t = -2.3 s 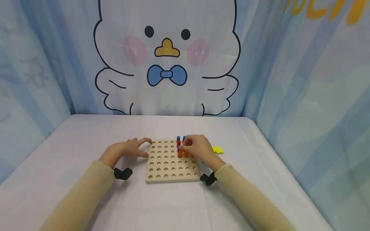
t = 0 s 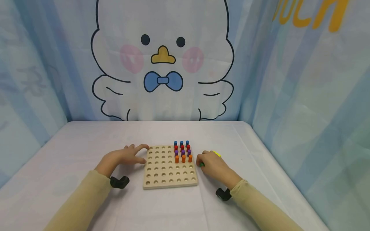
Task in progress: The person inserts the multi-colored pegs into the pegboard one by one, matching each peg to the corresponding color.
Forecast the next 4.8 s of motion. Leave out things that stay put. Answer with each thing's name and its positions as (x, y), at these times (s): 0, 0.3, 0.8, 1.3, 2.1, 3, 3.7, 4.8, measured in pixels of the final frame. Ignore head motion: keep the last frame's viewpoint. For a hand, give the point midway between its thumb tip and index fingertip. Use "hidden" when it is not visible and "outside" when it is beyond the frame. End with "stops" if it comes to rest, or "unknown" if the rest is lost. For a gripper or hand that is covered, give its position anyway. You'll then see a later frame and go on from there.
green peg: (202, 165) (202, 164) (197, 160) (193, 163) stops
green peg: hidden hidden hidden hidden hidden hidden (205, 161) (201, 154)
right hand: (201, 166) (200, 166) (195, 163) (192, 165) (192, 163) (200, 162) (206, 162) (199, 156)

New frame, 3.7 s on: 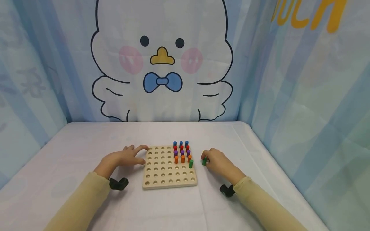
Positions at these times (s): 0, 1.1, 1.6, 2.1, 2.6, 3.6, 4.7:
green peg: (204, 162) (200, 155) (189, 152) (185, 159) (185, 165) stops
right hand: (205, 163) (198, 156) (191, 152) (187, 158) (185, 162) (185, 155) (211, 153)

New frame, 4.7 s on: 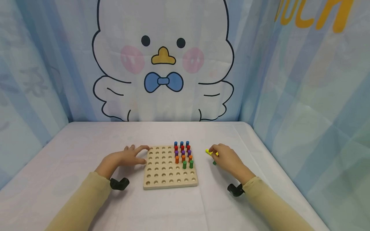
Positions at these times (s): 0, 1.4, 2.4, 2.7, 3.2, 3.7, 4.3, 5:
green peg: (214, 162) (211, 155) (186, 156) (181, 158) (179, 161) (179, 165) stops
right hand: (211, 153) (212, 152) (190, 153) (186, 155) (183, 158) (181, 161) (180, 162) (186, 156)

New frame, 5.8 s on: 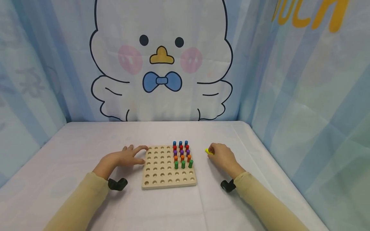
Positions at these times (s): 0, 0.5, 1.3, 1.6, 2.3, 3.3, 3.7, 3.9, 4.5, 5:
yellow peg: (209, 152) (207, 153) (194, 158) (191, 167) (191, 169) stops
right hand: (210, 154) (209, 154) (195, 157) (193, 164) (190, 169) (192, 167) (191, 169) (190, 166) (194, 163) (218, 151)

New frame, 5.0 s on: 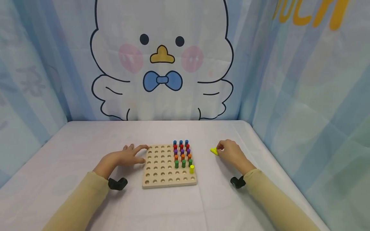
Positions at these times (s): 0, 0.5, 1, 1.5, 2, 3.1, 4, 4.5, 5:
yellow peg: (219, 151) (219, 151) (219, 152) (210, 151) (190, 157) (184, 169) stops
right hand: (218, 151) (223, 152) (224, 151) (213, 145) (196, 151) (186, 164) (186, 165) (185, 168) (189, 161)

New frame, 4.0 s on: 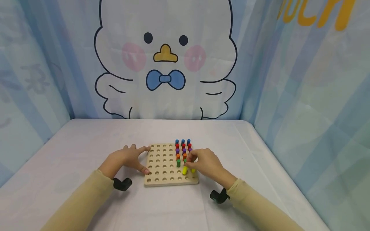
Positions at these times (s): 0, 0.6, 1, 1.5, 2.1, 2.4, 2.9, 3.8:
yellow peg: (214, 154) (214, 154) (214, 154) (214, 154) (212, 158) (210, 160) (202, 155) (180, 166)
right hand: (188, 164) (187, 167) (191, 160) (205, 157) (212, 161) (210, 161) (202, 157) (185, 161)

